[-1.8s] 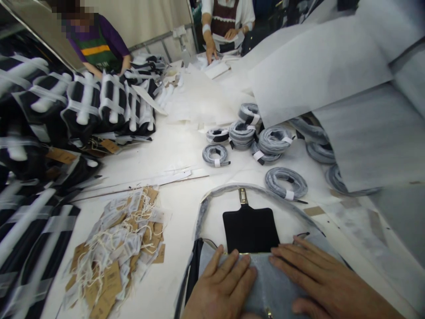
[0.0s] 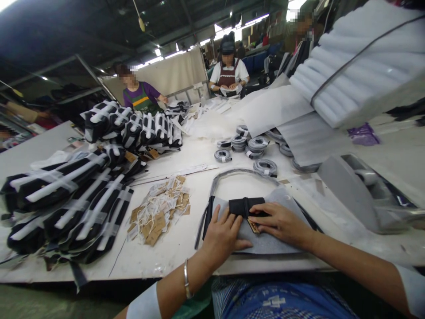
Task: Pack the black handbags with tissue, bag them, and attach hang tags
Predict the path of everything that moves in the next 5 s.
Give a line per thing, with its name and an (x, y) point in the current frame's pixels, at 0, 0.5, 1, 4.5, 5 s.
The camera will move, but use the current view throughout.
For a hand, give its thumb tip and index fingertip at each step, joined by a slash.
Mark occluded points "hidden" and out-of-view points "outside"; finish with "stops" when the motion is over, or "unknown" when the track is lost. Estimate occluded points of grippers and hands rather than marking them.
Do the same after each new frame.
left hand: (254, 247)/(243, 217) (248, 249)/(259, 238) (256, 259)/(261, 241) (254, 245)/(256, 230) (253, 244)/(256, 231)

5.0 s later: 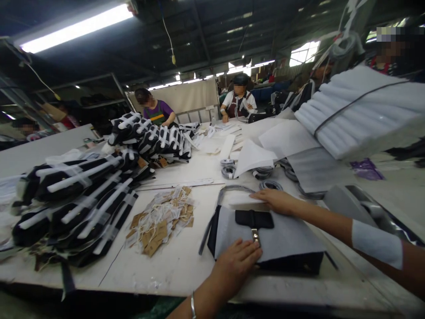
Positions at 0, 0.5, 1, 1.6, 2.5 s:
white rectangular foam pad: (246, 203) (259, 240) (262, 243) (261, 244) (267, 246)
left hand: (259, 268)/(262, 253) (259, 269)/(263, 255) (257, 265)/(264, 256) (267, 270)/(269, 242) (260, 259)/(271, 246)
right hand: (265, 202)/(250, 196) (271, 254)/(253, 236) (273, 258)/(255, 242) (274, 261)/(258, 244) (310, 262)/(297, 242)

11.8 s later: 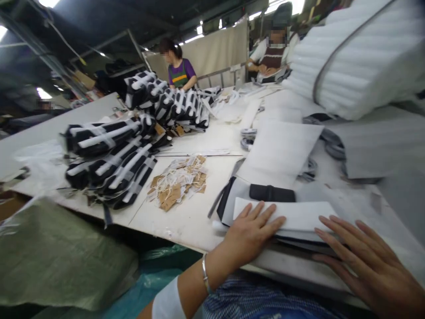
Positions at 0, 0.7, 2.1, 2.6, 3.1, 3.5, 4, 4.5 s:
black handbag with tissue-covered flap: (278, 213) (271, 215) (270, 214) (270, 215) (270, 213) (264, 210) (252, 194) (247, 188)
white rectangular foam pad: (284, 215) (279, 211) (279, 216) (279, 216) (276, 215) (268, 210) (254, 197) (249, 190)
translucent tissue strip: hidden hidden hidden hidden hidden hidden (395, 215) (370, 233)
left hand: (271, 234)/(283, 219) (267, 232)/(284, 217) (294, 242)/(318, 235) (284, 235)/(316, 233) (282, 235)/(317, 235) (289, 240)/(308, 228) (262, 213)/(289, 205) (256, 205)/(279, 194)
right hand: (326, 256)/(324, 238) (353, 260)/(355, 249) (357, 264)/(335, 244) (353, 263)/(346, 241) (375, 270)/(349, 247) (376, 250)/(347, 234) (417, 251)/(388, 229) (373, 252)/(358, 248)

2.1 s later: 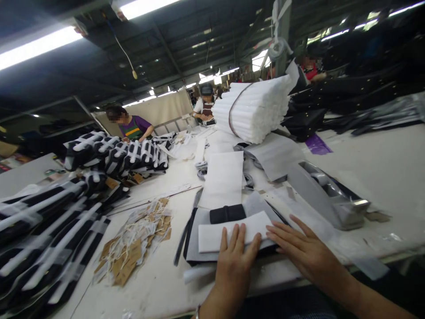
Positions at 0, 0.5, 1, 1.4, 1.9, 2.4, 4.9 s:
black handbag with tissue-covered flap: (232, 234) (233, 236) (231, 235) (226, 234) (214, 223) (208, 218) (235, 232)
white rectangular foam pad: (235, 232) (236, 233) (232, 233) (226, 231) (211, 224) (206, 219) (235, 235)
translucent tissue strip: hidden hidden hidden hidden (293, 200) (286, 218) (228, 162)
left hand: (251, 252)/(260, 236) (243, 249)/(260, 235) (240, 249)/(258, 237) (247, 252)/(251, 233) (220, 235)/(231, 218) (214, 230)/(223, 212) (257, 240)/(255, 236)
right hand: (287, 247)/(269, 238) (288, 248)/(282, 232) (289, 246)/(276, 235) (279, 229)/(270, 225) (311, 220)/(295, 211) (293, 233)/(287, 234) (224, 157)/(221, 156)

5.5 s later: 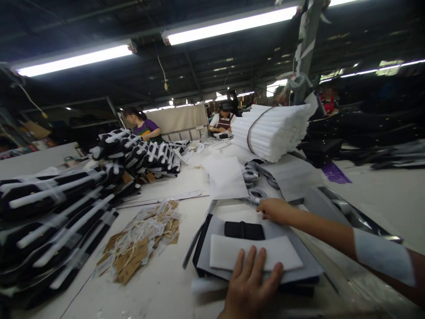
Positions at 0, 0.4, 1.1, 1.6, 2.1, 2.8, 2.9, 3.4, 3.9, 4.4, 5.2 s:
translucent tissue strip: (259, 207) (259, 210) (266, 202) (263, 196) (258, 195) (258, 195) (256, 193) (265, 209) (273, 216) (264, 214) (273, 226)
left hand: (273, 276)/(282, 266) (273, 277)/(282, 266) (279, 268)/(282, 265) (273, 276)/(283, 265) (265, 271)/(275, 256) (269, 275)/(274, 256) (270, 275)/(275, 255) (267, 270)/(277, 253) (265, 268)/(276, 251) (269, 265)/(276, 251) (269, 269)/(274, 253)
right hand: (262, 217)/(258, 215) (255, 214)/(258, 211) (262, 196)/(267, 193) (270, 197)/(263, 192) (291, 269)/(275, 253) (267, 207)/(268, 210) (258, 199)/(262, 199) (267, 188)/(264, 193) (278, 207)/(270, 208) (258, 205)/(254, 208) (289, 249)/(264, 236)

